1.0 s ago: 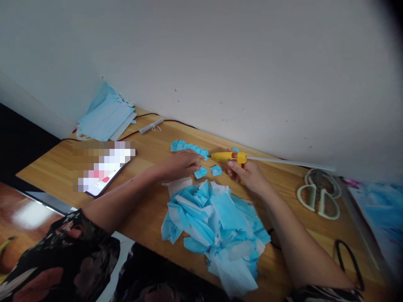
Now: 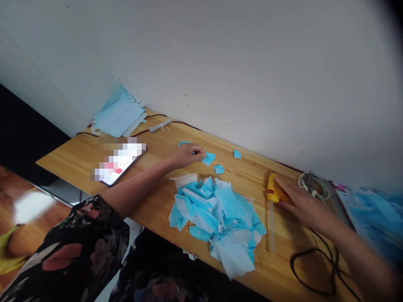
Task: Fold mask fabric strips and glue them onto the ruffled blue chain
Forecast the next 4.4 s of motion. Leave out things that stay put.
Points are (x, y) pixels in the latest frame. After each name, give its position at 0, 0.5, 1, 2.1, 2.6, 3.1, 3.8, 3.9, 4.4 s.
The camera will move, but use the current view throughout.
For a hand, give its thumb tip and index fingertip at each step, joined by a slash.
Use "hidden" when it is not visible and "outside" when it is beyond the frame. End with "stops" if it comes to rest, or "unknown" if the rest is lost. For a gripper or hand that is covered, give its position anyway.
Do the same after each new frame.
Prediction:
yellow hot glue gun: (275, 190) (270, 175) (270, 175) (270, 175) (270, 175) (270, 175) (270, 175) (270, 175) hidden
ruffled blue fabric chain: (186, 143) (186, 143) (186, 143) (191, 144) (195, 146) stops
small folded blue fabric piece: (208, 159) (211, 159) (219, 157) (212, 158) stops
right hand: (280, 197)/(273, 178) (218, 157)/(217, 161) (224, 153)/(226, 157) (216, 154)/(219, 159) (217, 154)/(218, 158) (221, 148)/(219, 155) (217, 154)/(206, 147) (217, 153)/(205, 147) (233, 140)/(227, 128)

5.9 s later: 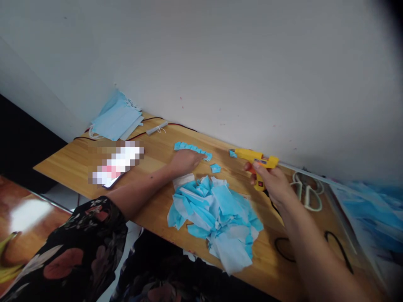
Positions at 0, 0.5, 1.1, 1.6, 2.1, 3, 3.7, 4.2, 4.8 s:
yellow hot glue gun: (259, 160) (233, 154) (232, 154) (231, 156) (230, 156) (232, 157) (276, 192) (265, 179) (265, 179)
small folded blue fabric piece: (216, 169) (216, 169) (216, 169) (216, 169) (216, 169) (216, 169) (216, 169) (216, 168) (208, 162)
right hand: (252, 162)/(248, 166) (230, 158)/(228, 169) (229, 161)/(228, 172) (228, 164)/(229, 175) (228, 163)/(230, 174) (229, 165)/(229, 160) (273, 179)/(264, 173) (222, 167)/(221, 168) (215, 158)/(214, 161)

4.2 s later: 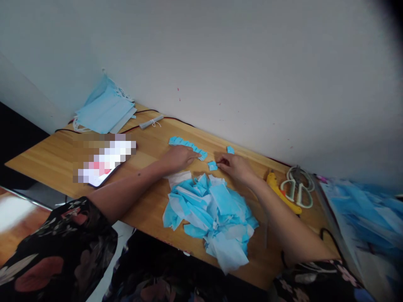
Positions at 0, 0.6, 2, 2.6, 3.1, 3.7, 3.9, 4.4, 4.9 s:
yellow hot glue gun: (274, 185) (274, 185) (274, 185) (274, 185) (274, 185) (275, 192) (281, 190) (253, 170) (230, 163)
small folded blue fabric piece: (213, 166) (206, 159) stops
right hand: (219, 164)/(218, 165) (213, 155)/(211, 158) (217, 154)/(208, 152) (212, 161)/(201, 159) (225, 151)/(215, 150) (284, 203)/(274, 179) (283, 196)/(281, 176) (244, 170)/(237, 172) (226, 167)/(225, 178)

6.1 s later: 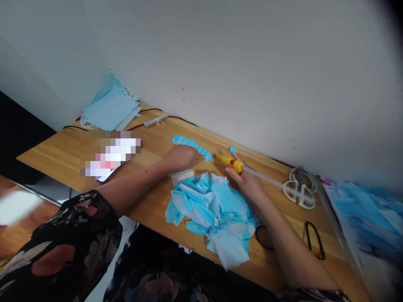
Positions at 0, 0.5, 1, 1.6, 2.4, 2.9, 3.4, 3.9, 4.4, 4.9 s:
yellow hot glue gun: (232, 164) (276, 191) stops
ruffled blue fabric chain: (193, 144) (193, 145) (193, 144) (193, 145) (193, 145) (194, 145) (195, 146) (194, 145) (204, 151) (199, 148)
small folded blue fabric piece: (233, 149) (233, 149) (232, 149) (223, 158) (211, 158) (212, 159) (212, 159) (211, 160) (222, 158) (215, 163)
left hand: (197, 158)/(203, 159) (197, 158)/(204, 160) (196, 156)/(203, 158) (201, 156)/(203, 157) (198, 157)/(204, 156) (200, 158)/(207, 157) (201, 160)/(206, 159) (201, 160)/(206, 160) (200, 155)/(205, 156) (205, 162)/(211, 161)
right hand: (226, 169)/(226, 166) (280, 197)/(277, 179) (239, 147)/(236, 149) (226, 155)/(229, 153) (215, 158)/(217, 157) (215, 159)/(216, 157) (226, 156)/(219, 152) (218, 157)/(208, 156) (229, 155)/(219, 154) (226, 161)/(213, 159)

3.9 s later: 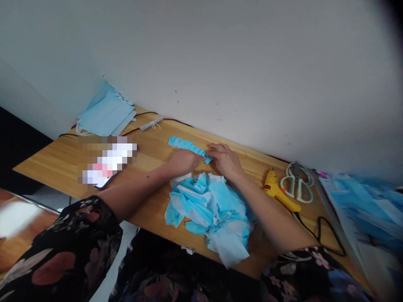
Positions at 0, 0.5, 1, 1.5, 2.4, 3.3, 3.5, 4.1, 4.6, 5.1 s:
ruffled blue fabric chain: (191, 146) (201, 152) (196, 149) stops
small folded blue fabric piece: (208, 159) (218, 158) (212, 163) hidden hidden hidden hidden hidden hidden hidden
right hand: (216, 157)/(205, 156) (225, 154)/(216, 153) (223, 160)/(211, 159) (225, 164)/(214, 160) (223, 161)/(212, 154) (224, 159)/(215, 153) (222, 160)/(214, 155) (221, 160)/(213, 152) (217, 162)/(207, 154) (220, 157)/(213, 145)

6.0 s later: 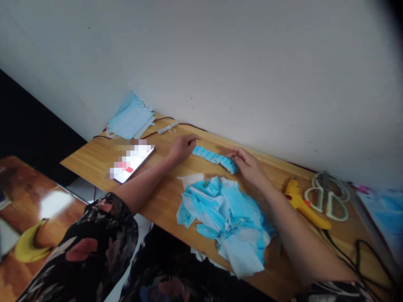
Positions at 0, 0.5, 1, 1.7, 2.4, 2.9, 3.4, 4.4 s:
left hand: (193, 142)/(200, 140) (210, 166)/(216, 167) (190, 140)/(192, 139) (198, 143)/(196, 147) (200, 143)/(198, 145) (206, 146)/(202, 149) (211, 149)/(206, 152) (214, 160)/(215, 143)
right hand: (234, 157)/(227, 150) (232, 159)/(225, 148) (226, 150)/(219, 147) (213, 150)/(212, 151) (223, 154)/(217, 153) (218, 155)/(214, 149) (218, 155)/(213, 149) (217, 156)/(214, 145)

